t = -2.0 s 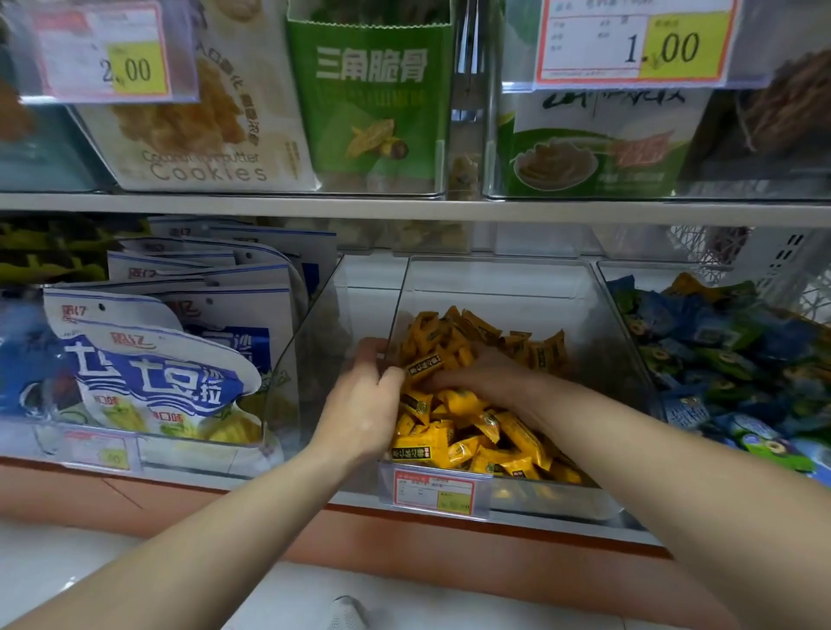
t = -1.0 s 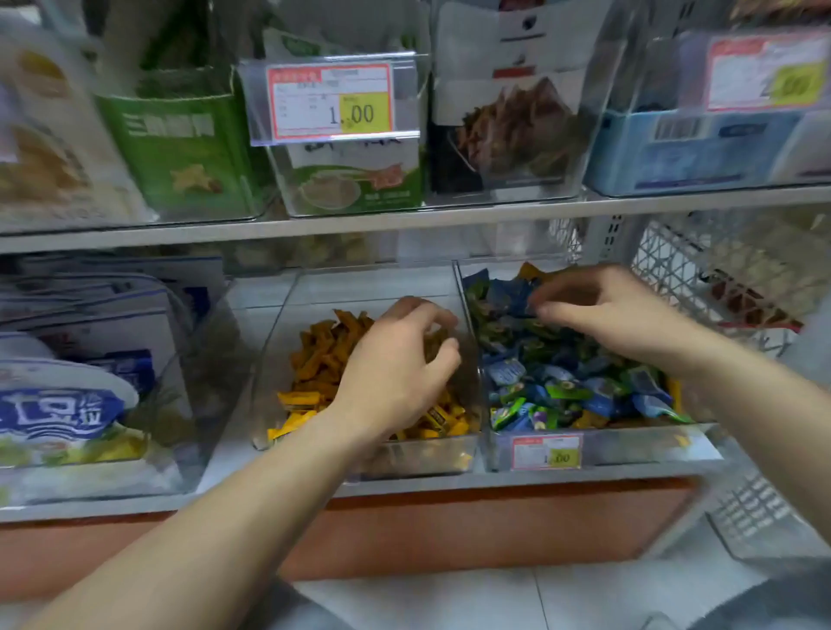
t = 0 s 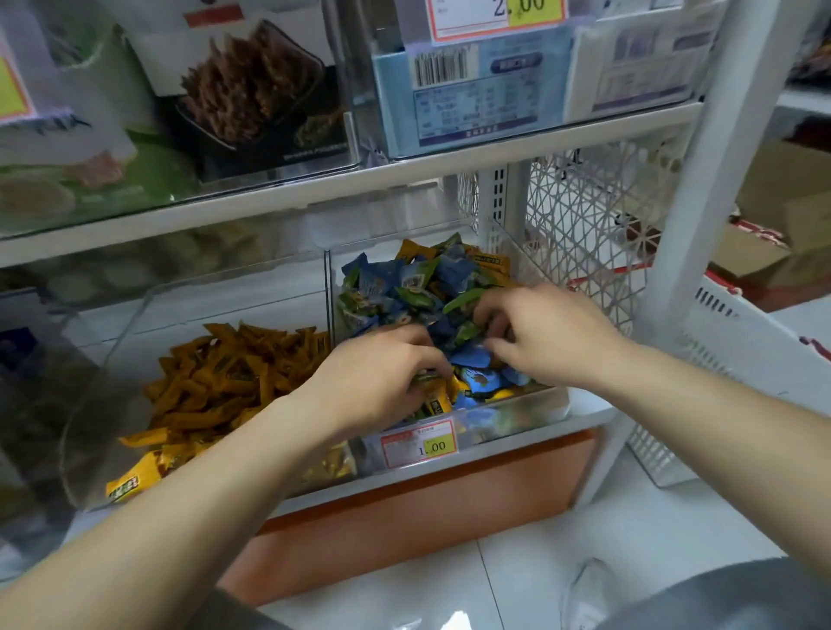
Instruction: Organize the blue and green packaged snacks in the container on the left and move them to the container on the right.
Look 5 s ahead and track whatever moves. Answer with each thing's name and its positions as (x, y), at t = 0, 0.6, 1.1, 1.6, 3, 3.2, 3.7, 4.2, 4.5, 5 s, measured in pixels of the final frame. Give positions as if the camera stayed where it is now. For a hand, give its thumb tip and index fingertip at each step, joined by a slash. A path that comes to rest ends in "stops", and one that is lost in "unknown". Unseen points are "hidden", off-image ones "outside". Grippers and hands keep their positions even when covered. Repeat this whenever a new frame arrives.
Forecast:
yellow snack packet: (439, 394) (439, 394) (424, 385) (442, 355) (217, 313) hidden hidden hidden hidden hidden
yellow snack packet: hidden (453, 391) (449, 381) (474, 326) (272, 314) hidden hidden hidden hidden hidden
yellow snack packet: hidden hidden hidden hidden hidden hidden hidden hidden (490, 394) (495, 347)
left hand: (428, 382)/(452, 369) (439, 409)/(452, 364) (433, 410)/(432, 369) (438, 328)/(425, 330) (262, 305)/(254, 290) (238, 354)/(243, 317) (493, 368)/(496, 358) (518, 433)/(521, 371) (505, 429)/(504, 388) (511, 340)/(509, 329)
right hand: (480, 342)/(473, 321) (453, 365)/(447, 361) (443, 367)/(450, 365) (471, 297)/(480, 302) (256, 349)/(241, 303) (263, 346)/(261, 300) (545, 338)/(528, 344) (527, 407)/(521, 371) (537, 399)/(516, 364) (516, 340)/(494, 323)

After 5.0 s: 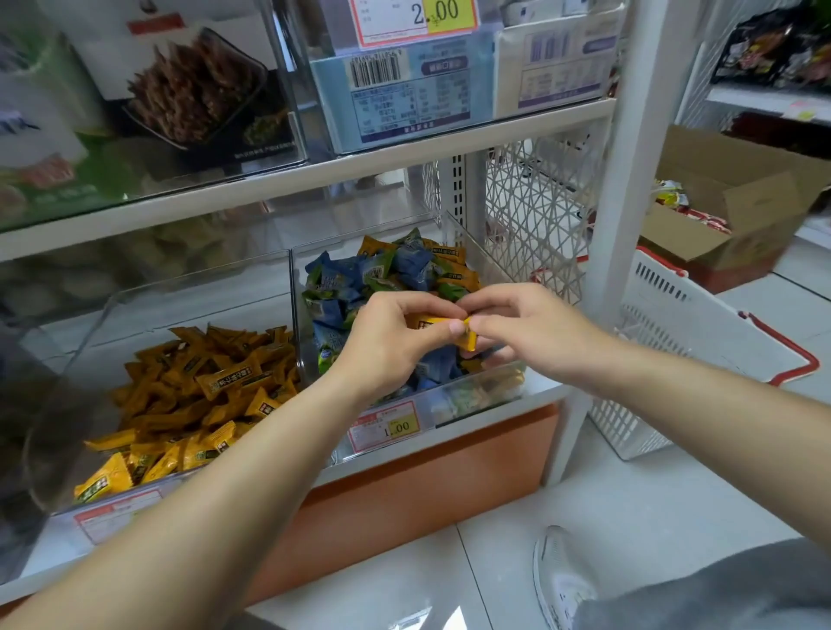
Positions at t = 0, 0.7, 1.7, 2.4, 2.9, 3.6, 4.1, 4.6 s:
yellow snack packet: (449, 330) (546, 305) (545, 326) (526, 299) hidden hidden hidden hidden
handful of yellow snack packets: hidden hidden (509, 373) (461, 305) (351, 289) hidden hidden hidden
left hand: (463, 322)/(461, 313) (502, 345)/(489, 337) (514, 420)/(507, 367) (478, 302)/(478, 296) (386, 308)/(364, 267) (515, 371)/(495, 338) (488, 401)/(494, 362) (468, 336)/(456, 325)
right hand: (468, 322)/(448, 308) (539, 281)/(531, 286) (542, 296)/(533, 305) (524, 271)/(512, 270) (443, 259)/(434, 263) (515, 303)/(509, 274) (510, 310)/(505, 270) (504, 287)/(484, 273)

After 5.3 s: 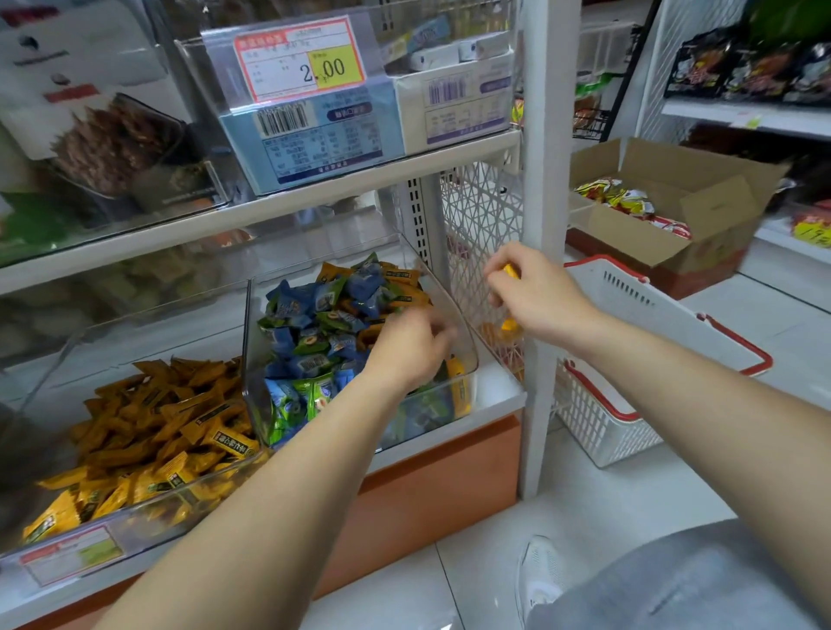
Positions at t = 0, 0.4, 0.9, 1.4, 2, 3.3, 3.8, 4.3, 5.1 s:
handful of yellow snack packets: (510, 301) (497, 315) (472, 304) (468, 324) (469, 320) (406, 295) (457, 277) (415, 275) hidden
left hand: (457, 323)/(452, 343) (442, 351)/(438, 349) (424, 295)/(419, 293) (431, 368)/(424, 342) (420, 334)/(412, 333) (381, 290)/(382, 291) (424, 378)/(425, 370) (364, 314)/(354, 315) (121, 384)/(130, 364)
right hand: (491, 271)/(481, 277) (453, 310)/(478, 324) (435, 281)/(439, 281) (431, 305)/(440, 310) (434, 299)/(441, 305) (373, 318)/(381, 288) (431, 301)/(446, 263) (391, 302)/(405, 259) (135, 339)/(153, 313)

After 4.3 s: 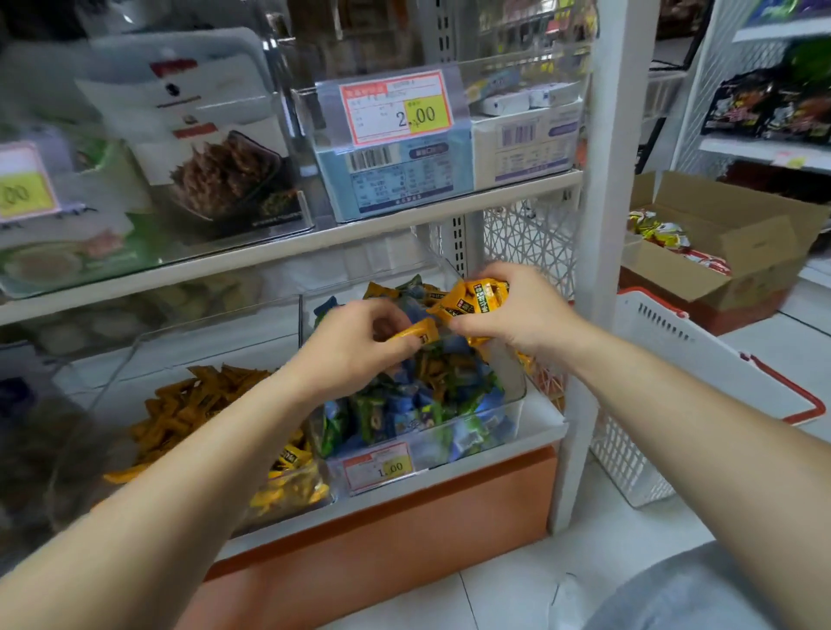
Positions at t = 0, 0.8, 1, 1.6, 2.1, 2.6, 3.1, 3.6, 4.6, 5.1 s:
handful of yellow snack packets: hidden hidden hidden (422, 377) (417, 372) (417, 375) (424, 362) (431, 349) (214, 329) hidden
left hand: (421, 337)/(411, 337) (191, 388)/(198, 370) (287, 374)/(296, 365) (416, 399)/(405, 385) (408, 402)/(403, 391) (406, 401)/(401, 390) (407, 401)/(401, 385) (403, 374)/(389, 342) (231, 343)/(209, 322) (271, 360)/(275, 354)
right hand: (447, 326)/(462, 286) (207, 347)/(223, 323) (338, 334)/(339, 327) (434, 365)/(411, 350) (412, 404)/(405, 342) (412, 410)/(401, 367) (421, 410)/(414, 395) (411, 351)/(412, 318) (225, 309)/(213, 313) (295, 332)/(288, 328)

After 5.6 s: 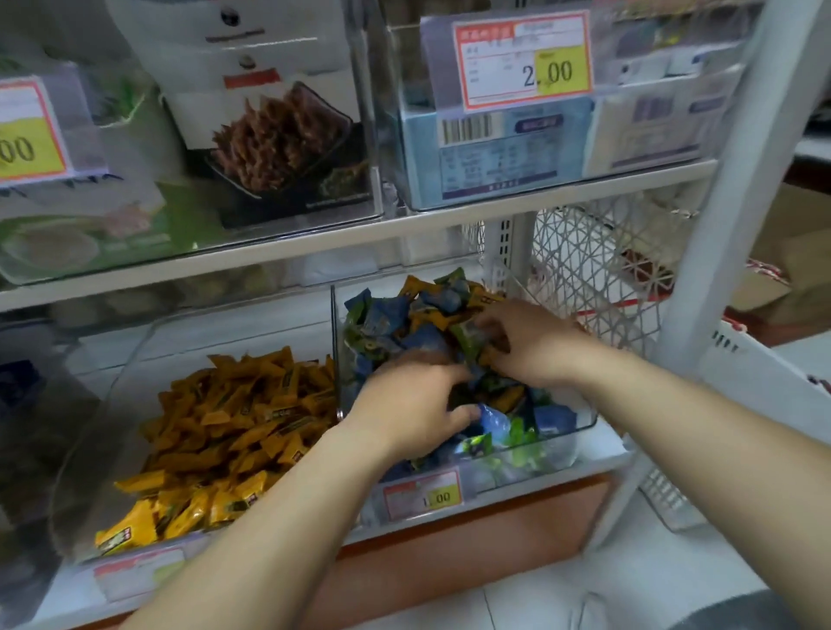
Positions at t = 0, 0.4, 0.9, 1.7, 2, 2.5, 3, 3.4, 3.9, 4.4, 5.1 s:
handful of yellow snack packets: hidden hidden (538, 311) (589, 279) (579, 289) (577, 284) (425, 306) (264, 370) hidden hidden hidden
handful of yellow snack packets: hidden hidden (497, 307) (500, 306) (498, 329) (487, 301) (368, 313) (246, 377) hidden hidden hidden
handful of yellow snack packets: hidden hidden hidden hidden hidden hidden hidden hidden hidden (449, 339) (426, 292)
left hand: (482, 401)/(474, 366) (497, 386)/(493, 385) (515, 405)/(507, 384) (494, 312)/(501, 295) (494, 339)/(519, 315) (487, 310)/(497, 297) (361, 297)/(373, 298) (242, 347)/(234, 316) (422, 362)/(421, 336) (440, 368)/(442, 349) (437, 313)/(428, 274)
right hand: (486, 357)/(474, 331) (493, 366)/(482, 365) (530, 293)/(528, 283) (559, 271)/(568, 271) (552, 288)/(561, 295) (549, 279)/(556, 280) (407, 287)/(401, 293) (252, 337)/(237, 343) (457, 327)/(433, 321) (447, 360)/(440, 336) (424, 282)/(431, 279)

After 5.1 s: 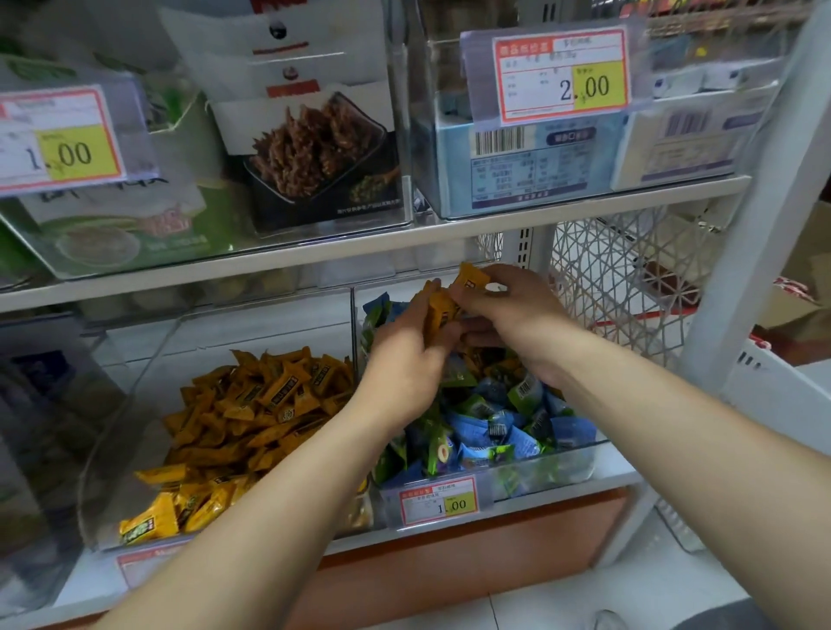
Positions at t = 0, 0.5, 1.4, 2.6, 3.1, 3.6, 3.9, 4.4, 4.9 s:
handful of yellow snack packets: (448, 299) (367, 314) (468, 350) (461, 325) (341, 320) hidden hidden hidden hidden
yellow snack packet: hidden hidden (510, 322) (517, 305) (382, 305) hidden hidden hidden hidden
left hand: (458, 320)/(449, 281) (382, 308)/(365, 330) (477, 344)/(463, 317) (467, 313)/(465, 313) (350, 300)/(340, 295) (270, 370)/(264, 343) (369, 352)/(371, 336) (490, 349)/(475, 355) (472, 334)/(470, 331)
right hand: (446, 289)/(453, 286) (429, 320)/(422, 309) (493, 348)/(501, 333) (523, 299)/(521, 283) (369, 313)/(364, 308) (286, 355)/(287, 328) (448, 316)/(445, 308) (496, 372)/(497, 378) (509, 367)/(496, 353)

